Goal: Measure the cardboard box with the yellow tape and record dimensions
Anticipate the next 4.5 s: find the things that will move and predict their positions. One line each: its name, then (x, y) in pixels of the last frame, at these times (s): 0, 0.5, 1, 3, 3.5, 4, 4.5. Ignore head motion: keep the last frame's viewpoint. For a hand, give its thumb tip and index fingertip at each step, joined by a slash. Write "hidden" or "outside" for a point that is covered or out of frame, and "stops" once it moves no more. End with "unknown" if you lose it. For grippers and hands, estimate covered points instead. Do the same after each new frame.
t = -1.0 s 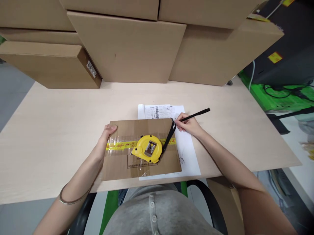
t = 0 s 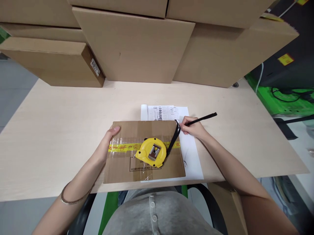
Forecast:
yellow tape measure: (153, 152) (153, 152) (153, 152) (153, 152) (153, 152) (116, 149) (161, 142)
black pen: (200, 119) (201, 119) (201, 118) (183, 113) (181, 121) stops
right hand: (177, 125)/(184, 127) (177, 124)/(184, 127) (178, 124)/(185, 127) (178, 121)/(188, 129) (163, 138)/(165, 122) (115, 162)/(104, 142) (161, 151)/(150, 135)

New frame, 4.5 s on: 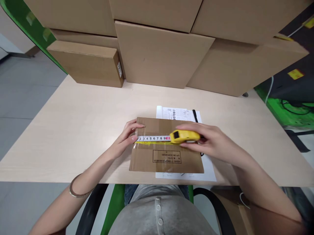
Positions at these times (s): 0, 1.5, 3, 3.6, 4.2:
small cardboard box with yellow tape: (167, 144) (167, 144) (167, 144) (167, 144) (174, 136)
yellow tape measure: (185, 136) (204, 174) (182, 105) (195, 169) (246, 142)
left hand: (135, 135)/(142, 127) (173, 182)/(174, 151) (170, 177)/(191, 169) (163, 179)/(181, 167) (119, 118)/(139, 112)
right hand: (183, 145)/(175, 129) (210, 175)/(200, 172) (186, 109)/(178, 105) (206, 171)/(196, 165) (236, 148)/(229, 136)

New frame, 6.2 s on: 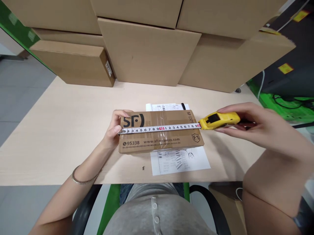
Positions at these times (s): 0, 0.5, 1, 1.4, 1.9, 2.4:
small cardboard box with yellow tape: (160, 132) (157, 134) (154, 136) (153, 141) (151, 141) (151, 138)
yellow tape measure: (220, 120) (135, 122) (176, 101) (159, 139) (158, 135) (158, 135)
white printed paper form: (177, 153) (177, 153) (177, 153) (177, 153) (187, 137) (185, 138)
right hand: (221, 129)/(217, 113) (134, 133)/(129, 111) (168, 118)/(169, 90) (154, 146)/(157, 131) (185, 128)/(179, 120) (185, 129)/(180, 123)

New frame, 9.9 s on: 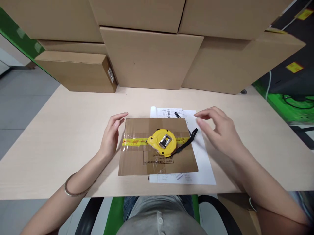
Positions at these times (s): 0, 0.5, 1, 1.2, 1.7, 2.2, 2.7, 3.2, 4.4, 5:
yellow tape measure: (163, 142) (147, 143) (138, 136) (150, 133) (133, 137) (196, 131) (207, 134) (136, 137) (185, 157) (180, 122)
left hand: (118, 120)/(126, 116) (115, 127)/(134, 129) (124, 136)/(134, 129) (127, 137)/(135, 131) (116, 130)/(129, 121) (127, 136)/(136, 130) (126, 135)/(135, 130) (121, 134)/(133, 127) (162, 177)/(171, 171) (157, 177)/(188, 173)
right hand: (197, 118)/(196, 118) (138, 156)/(135, 139) (132, 145)/(120, 132) (144, 142)/(134, 127) (126, 146)/(116, 136) (192, 140)/(189, 120) (205, 143)/(204, 129) (139, 140)/(130, 133) (191, 157)/(180, 170) (187, 121)/(178, 128)

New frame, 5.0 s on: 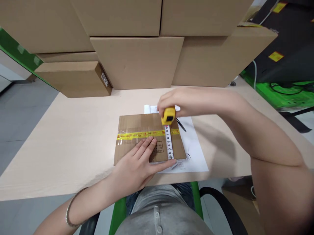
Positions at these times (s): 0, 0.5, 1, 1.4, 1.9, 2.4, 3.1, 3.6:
small cardboard box with yellow tape: (149, 138) (149, 138) (149, 138) (149, 138) (151, 130) (152, 132) stops
yellow tape measure: (168, 116) (163, 102) (172, 152) (203, 113) (212, 127) (215, 136) (138, 120) (112, 120)
left hand: (151, 167)/(176, 159) (156, 170)/(176, 158) (161, 174)/(180, 164) (109, 141)/(113, 125) (101, 115)/(119, 108) (108, 123)/(125, 115) (116, 123)/(124, 118) (102, 120)/(116, 118)
right hand: (172, 113)/(164, 120) (167, 101)/(160, 107) (176, 151)/(166, 157) (199, 116)/(197, 112) (209, 130)/(201, 122) (207, 145)/(200, 132) (135, 131)/(141, 120) (108, 128)/(107, 122)

